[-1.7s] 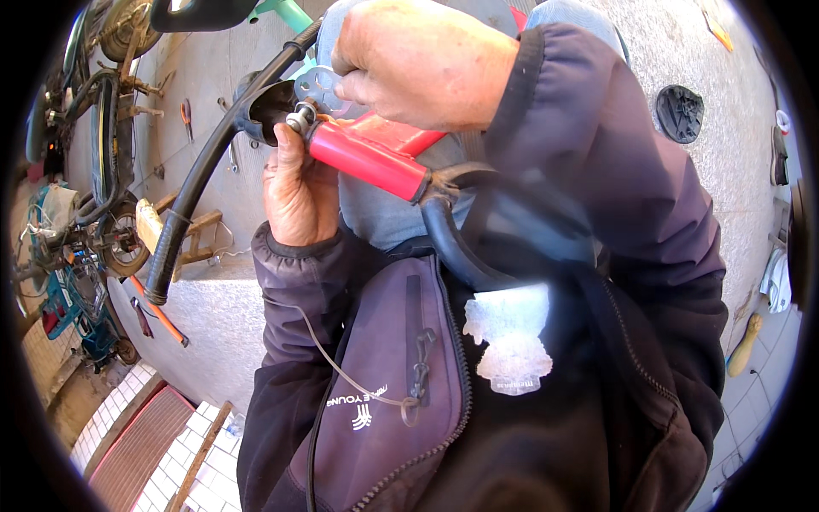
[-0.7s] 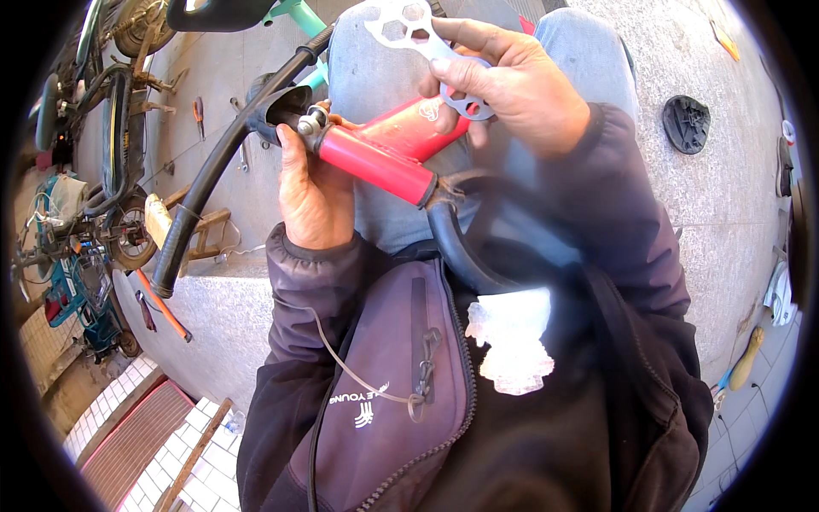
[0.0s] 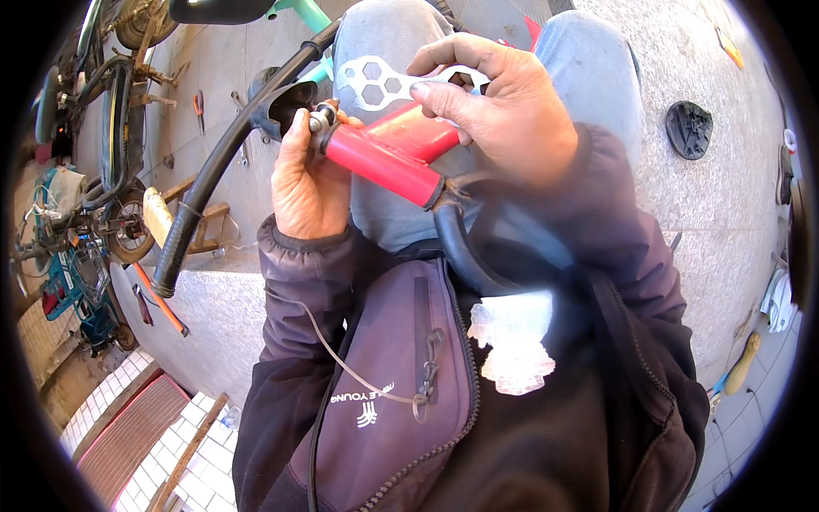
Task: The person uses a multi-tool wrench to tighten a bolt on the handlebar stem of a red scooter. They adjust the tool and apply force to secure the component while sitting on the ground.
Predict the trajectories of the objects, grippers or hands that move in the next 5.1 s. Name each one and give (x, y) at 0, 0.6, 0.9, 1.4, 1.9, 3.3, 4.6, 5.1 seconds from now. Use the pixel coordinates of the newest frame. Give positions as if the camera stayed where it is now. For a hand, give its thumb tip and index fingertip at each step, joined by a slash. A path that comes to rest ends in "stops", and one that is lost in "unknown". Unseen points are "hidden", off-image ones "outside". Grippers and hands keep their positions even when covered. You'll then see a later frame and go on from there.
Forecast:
flat silver multi-hole wrench: (417, 87) (405, 91) (402, 95) (388, 113) (379, 93) (388, 107) (380, 0) (394, 94)
right hand: (420, 93)/(419, 82) (413, 99)/(411, 85) (408, 103)/(406, 85) (400, 125)/(393, 101) (392, 89)/(380, 74) (399, 118)/(389, 94) outside/(373, 5) (408, 95)/(393, 76)

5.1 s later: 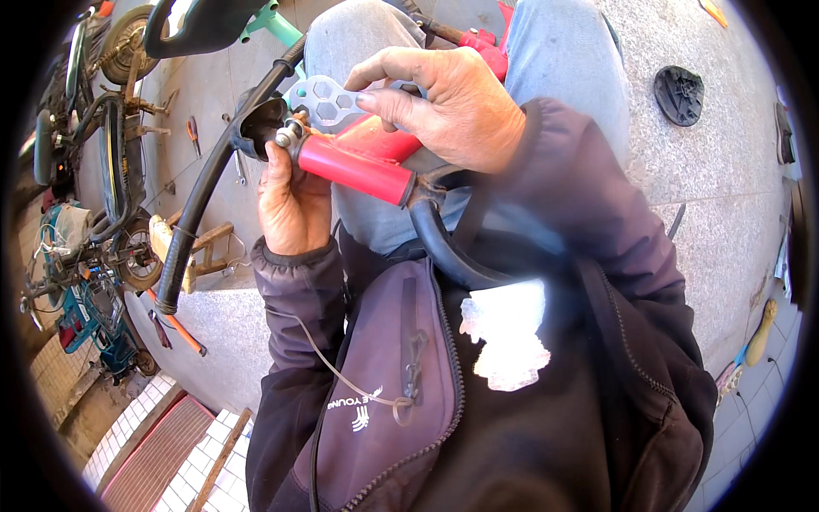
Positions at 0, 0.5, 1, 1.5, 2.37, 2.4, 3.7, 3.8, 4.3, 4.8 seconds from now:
flat silver multi-hole wrench: (358, 101) (350, 118) (336, 127) (320, 111) (366, 39) (362, 57) (343, 118) (341, 119) (328, 104) (334, 59)
right hand: (372, 100)/(356, 84) (363, 121)/(352, 103) (356, 137)/(345, 117) (336, 96)/(333, 88) (367, 38)/(357, 39) (363, 61)/(355, 57) (359, 126)/(354, 109) (360, 123)/(353, 107) (341, 86)/(326, 75) (316, 41)/(315, 49)

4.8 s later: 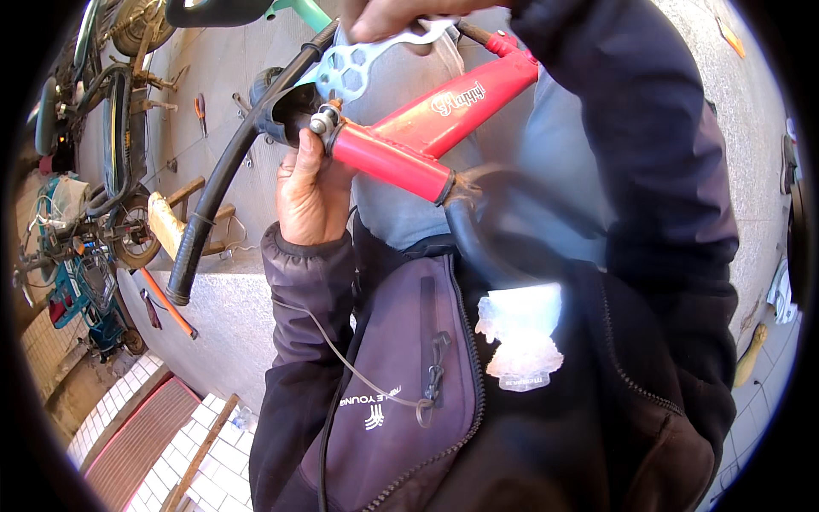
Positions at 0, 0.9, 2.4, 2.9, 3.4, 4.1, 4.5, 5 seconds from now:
flat silver multi-hole wrench: (390, 42) (520, 132) (590, 98) (541, 32) (469, 38) (455, 49) (407, 62) (392, 58)
red scooter frame with black handlebar: (406, 138) (415, 132) (573, 30) outside (428, 10) (367, 70) (373, 76) (367, 80)
left hand: (298, 136)/(331, 112) (236, 124)/(271, 87) unknown
right hand: (375, 20)/(370, 28) (523, 149)/(519, 128) (582, 121)/(565, 119) (524, 48)/(524, 51) (452, 56)/(463, 52) (461, 70)/(460, 74) (412, 85)/(415, 78) (398, 82)/(402, 71)

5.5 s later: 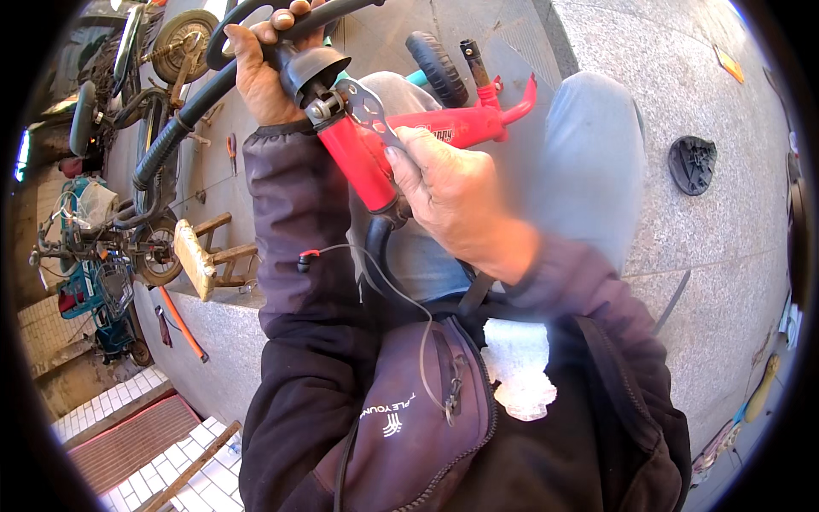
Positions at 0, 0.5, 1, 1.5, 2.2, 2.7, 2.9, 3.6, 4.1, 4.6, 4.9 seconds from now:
flat silver multi-hole wrench: (389, 137) (391, 134) (399, 138) (410, 129) (441, 98) (417, 138) (410, 146) (394, 152) (386, 147) (392, 149) (397, 145)
red scooter frame with black handlebar: (374, 152) (375, 152) (383, 152) (390, 155) (389, 154) (390, 152) (387, 154) (378, 157) (374, 156) (377, 156) (380, 155)
right hand: (394, 158)/(395, 144) (396, 159)/(402, 144) (405, 164)/(408, 165) (422, 152)/(428, 158) (455, 115)/(469, 121) (421, 165)/(416, 157) (414, 171)/(413, 168) (395, 175)/(414, 182) (390, 172)/(404, 175) (393, 171)/(409, 174) (396, 165)/(413, 173)

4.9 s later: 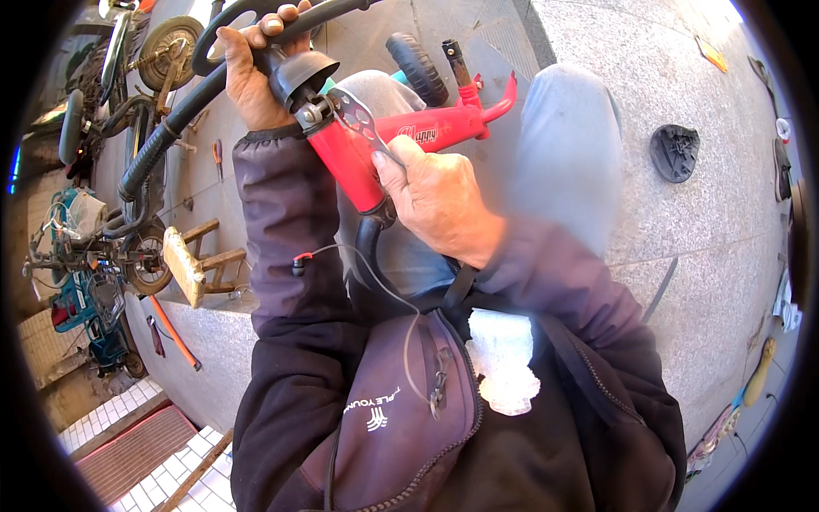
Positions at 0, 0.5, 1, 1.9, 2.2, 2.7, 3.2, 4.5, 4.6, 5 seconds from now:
flat silver multi-hole wrench: (377, 142) (386, 136) (412, 141) (382, 147) (385, 147) (375, 143) (378, 148) (375, 148) (376, 145) (376, 137)
right hand: (377, 161)/(394, 168) (394, 156)/(400, 157) (413, 161)/(424, 164) (383, 168)/(400, 176) (384, 171)/(404, 179) (374, 166)/(392, 172) (378, 173)/(400, 179) (376, 171)/(393, 176) (377, 169)/(395, 174) (380, 162)/(400, 166)

